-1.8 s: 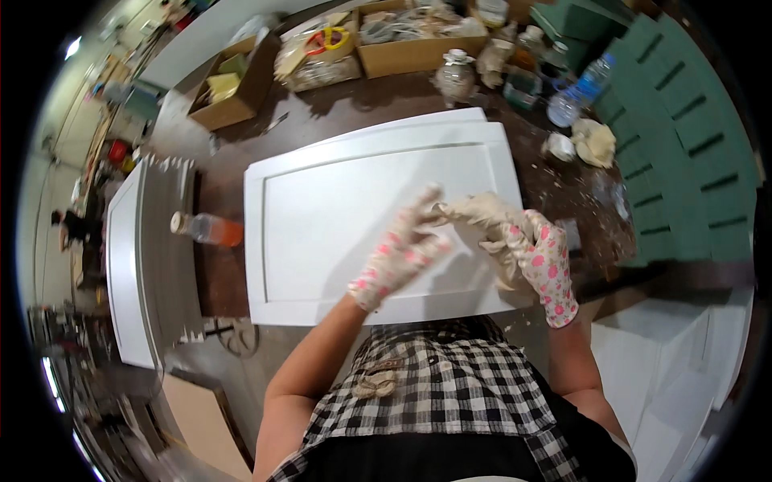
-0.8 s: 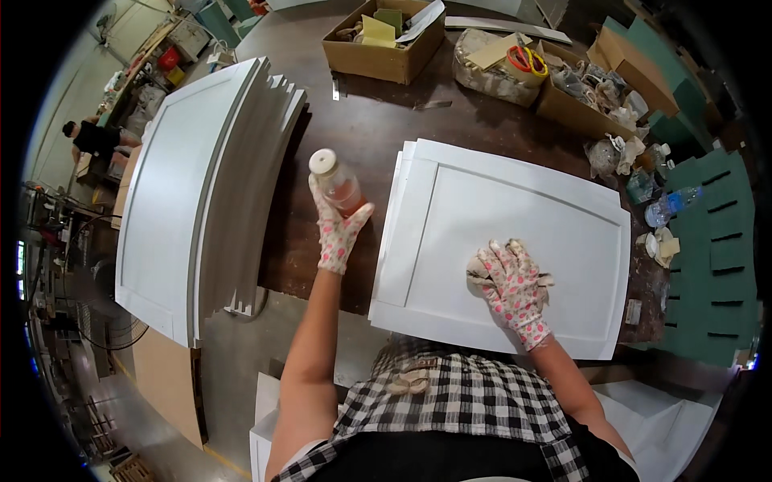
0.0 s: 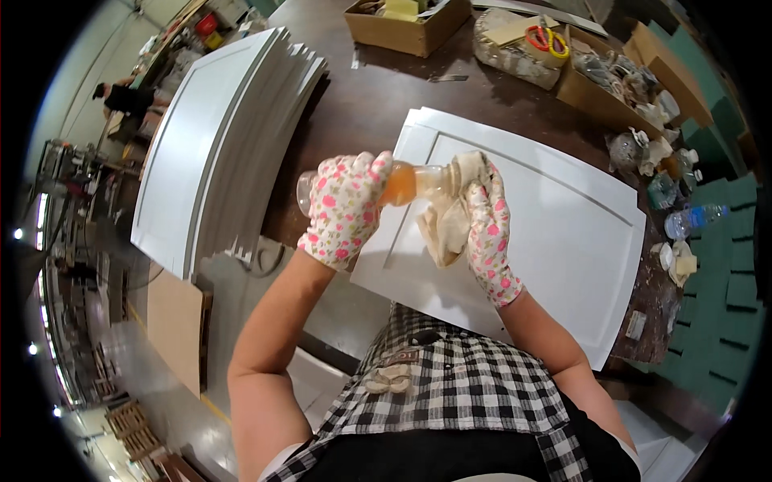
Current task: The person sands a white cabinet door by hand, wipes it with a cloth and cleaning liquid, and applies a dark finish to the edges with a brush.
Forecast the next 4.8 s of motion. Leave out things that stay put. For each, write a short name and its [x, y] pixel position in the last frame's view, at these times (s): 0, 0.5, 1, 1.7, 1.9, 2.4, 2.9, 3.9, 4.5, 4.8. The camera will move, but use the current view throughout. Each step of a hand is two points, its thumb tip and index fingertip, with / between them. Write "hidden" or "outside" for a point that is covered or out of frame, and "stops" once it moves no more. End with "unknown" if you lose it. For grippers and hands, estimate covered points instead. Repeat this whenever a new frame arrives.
stained beige cloth: [451, 212] [460, 170] [430, 216] [448, 225] [455, 182] [428, 213] [451, 140] [540, 128] [592, 254] [595, 264]
plastic bottle of orange liquid: [392, 184] [321, 166] [310, 174] stops
left hand: [377, 194]/[391, 155] [353, 177]/[316, 157] [400, 270]/[369, 234] [399, 268]/[365, 237] [401, 268]/[369, 235] [400, 270]/[368, 239] [399, 273]/[366, 241] [387, 269]/[358, 235] [541, 284]/[549, 245] [589, 277]/[589, 257]
right hand: [469, 186]/[474, 156] [460, 146]/[463, 121] [387, 240]/[377, 217] [417, 219]/[423, 202] [431, 188]/[432, 176] [422, 194]/[417, 177] [433, 145]/[433, 128] [539, 124]/[530, 117] [635, 253]/[619, 225] [653, 293]/[632, 250]

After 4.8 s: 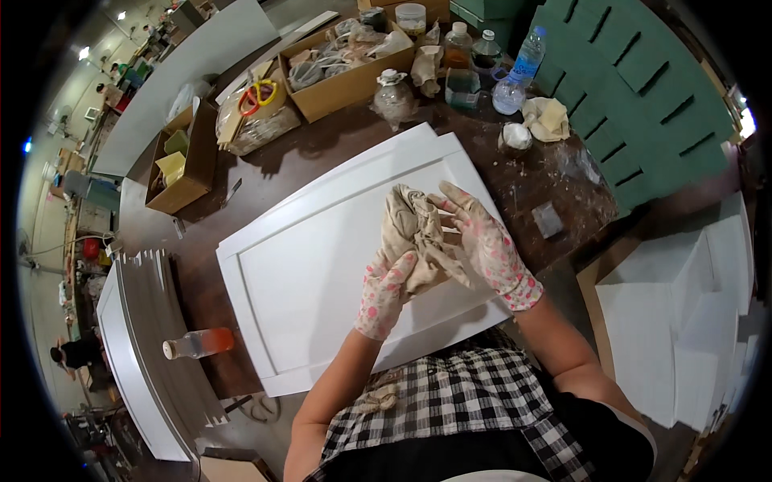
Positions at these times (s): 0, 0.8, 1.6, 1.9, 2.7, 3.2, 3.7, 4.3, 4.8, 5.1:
stained beige cloth: [417, 236] [691, 157] hidden hidden hidden hidden hidden hidden hidden hidden
clean white cloth: hidden hidden hidden hidden hidden hidden [318, 329] [314, 330] [307, 382] [314, 418]
cardboard box with rags and sponge: hidden hidden hidden hidden [297, 358] [303, 333] [321, 354] [325, 343] [304, 323] [297, 327]
left hand: [414, 257]/[412, 233] [522, 218]/[509, 204] [532, 247]/[526, 224] [520, 290]/[520, 261] [426, 419]/[415, 407] [382, 407]/[373, 399] [334, 338]/[332, 334] [340, 328]/[337, 319] [333, 403]/[336, 390] [331, 459]/[344, 447]
right hand: [488, 209]/[443, 186] [683, 160]/[696, 158] [590, 73]/[591, 68] [605, 121]/[599, 106] [397, 367]/[383, 355] [339, 322]/[338, 313] [383, 349]/[374, 342] [392, 331]/[382, 321] [353, 309]/[348, 288] [345, 315]/[340, 291]

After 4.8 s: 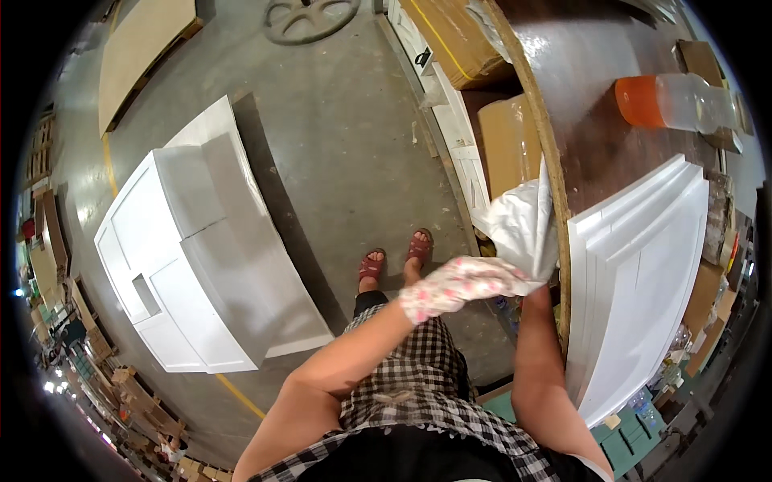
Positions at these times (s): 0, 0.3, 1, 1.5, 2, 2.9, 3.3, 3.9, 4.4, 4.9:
plastic bottle of orange liquid: [673, 102] [673, 102] [673, 102] [673, 102] [673, 102] [704, 172] [726, 270] [698, 208] [699, 121] [699, 121]
clean white cloth: [521, 229] [487, 276] [539, 404] [622, 412] [679, 309] [707, 316] [682, 288] [687, 255] [668, 237] [649, 229]
cardboard box with rags and sponge: [511, 151] [512, 142] [599, 298] hidden hidden hidden hidden hidden hidden hidden
left hand: [495, 291]/[511, 291] [368, 313]/[410, 333] [435, 427]/[442, 403] [631, 409]/[615, 389] [662, 354]/[677, 282] [658, 167]/[686, 131] [713, 207]/[734, 221] [671, 175]/[699, 166] [631, 191]/[631, 105] [592, 263]/[612, 192]
right hand: [525, 230]/[543, 222] [522, 222]/[546, 216] [576, 392]/[572, 371] [614, 422]/[655, 399] [691, 313]/[697, 312] [719, 325]/[724, 306] [695, 296]/[696, 271] [704, 267]/[700, 247] [657, 250]/[677, 231] [637, 222]/[645, 207]

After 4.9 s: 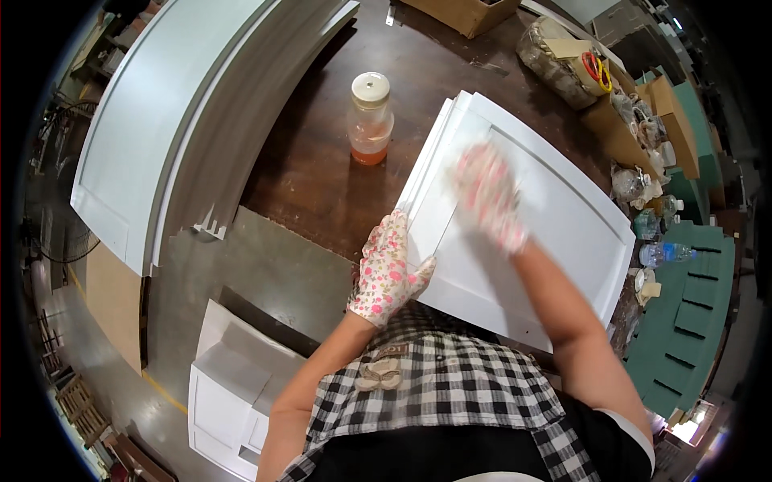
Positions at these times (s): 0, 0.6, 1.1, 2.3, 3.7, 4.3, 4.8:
clean white cloth: [480, 175] [465, 202] [484, 121] [475, 168] [464, 145] [611, 210] [471, 112]
left hand: [426, 262]/[397, 212] [425, 264]/[396, 216] [426, 265]/[397, 215] [417, 272]/[392, 220] [428, 222]/[411, 172] [431, 216]/[407, 169] [426, 216]/[407, 167]
right hand: [464, 183]/[460, 167] [460, 186]/[464, 168] [465, 147]/[469, 128] [460, 143]/[463, 136] [438, 146]/[438, 132] [605, 202]/[605, 203] [461, 118]/[464, 98]

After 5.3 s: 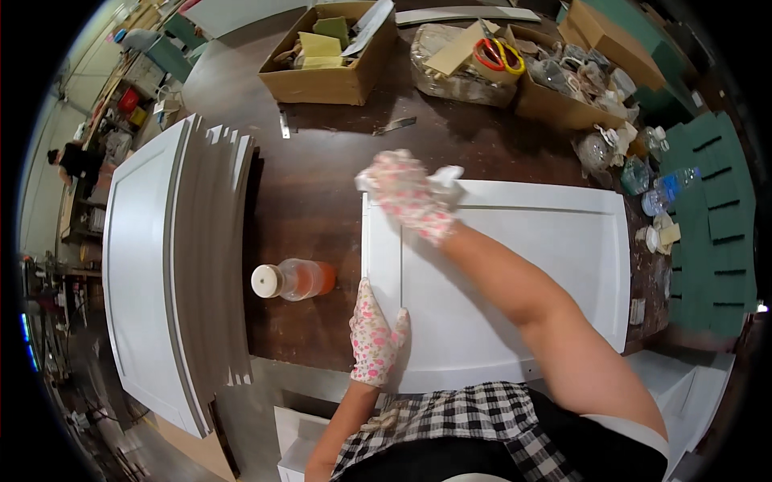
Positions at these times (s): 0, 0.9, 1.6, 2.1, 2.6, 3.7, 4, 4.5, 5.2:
plastic bottle of orange liquid: [294, 280] [294, 280] [287, 275] [560, 248] [627, 271] [608, 255] [609, 254] [599, 248] [528, 284]
clean white cloth: [410, 181] [587, 192] [608, 192] [628, 243] [628, 279] [605, 222] [605, 255] [594, 340] [614, 326]
left hand: [402, 316]/[362, 285] [367, 314]/[336, 286] [298, 266]/[251, 259] [498, 260]/[486, 212] [561, 265]/[584, 234] [589, 276]/[561, 233] [589, 271]/[564, 233] [574, 264]/[555, 234] [492, 281]/[469, 236]
right hand: [381, 183]/[387, 180] [578, 186]/[579, 183] [602, 201]/[607, 189] [647, 238]/[640, 222] [640, 271]/[635, 255] [601, 248]/[598, 234] [604, 266]/[601, 256] [585, 355]/[582, 346] [605, 340]/[609, 327]

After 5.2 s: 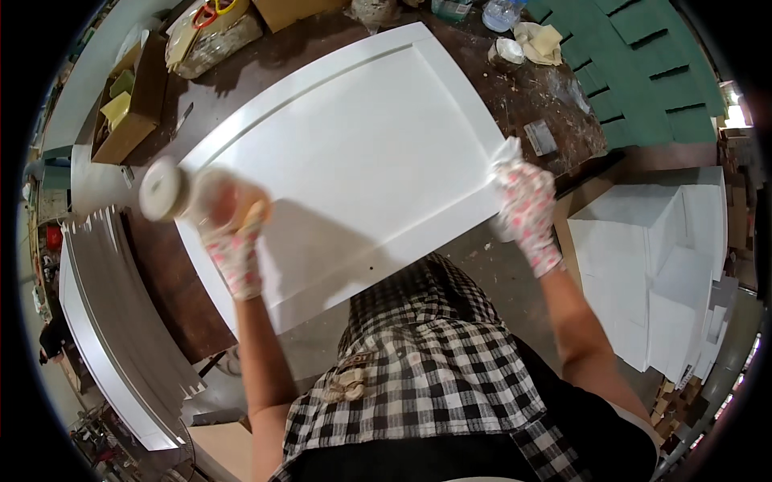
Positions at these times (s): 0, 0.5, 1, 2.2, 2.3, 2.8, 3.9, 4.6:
plastic bottle of orange liquid: [207, 198] [174, 257] [170, 263] [164, 268] stops
clean white cloth: [508, 171] [495, 179] [500, 192] [280, 307] [291, 305] [254, 297] [281, 296] [265, 312]
left hand: [263, 200]/[219, 176] [212, 261]/[177, 239] [204, 263]/[175, 240] [191, 291]/[172, 293] [218, 290]/[193, 279] [234, 271]/[226, 252] [239, 263]/[234, 248] [235, 264]/[232, 249]
right hand: [505, 193]/[501, 175] [471, 206]/[472, 185] [486, 206]/[488, 192] [300, 314]/[273, 320] [307, 313]/[282, 317] [274, 310]/[250, 314] [301, 309]/[275, 309] [291, 329]/[272, 332]

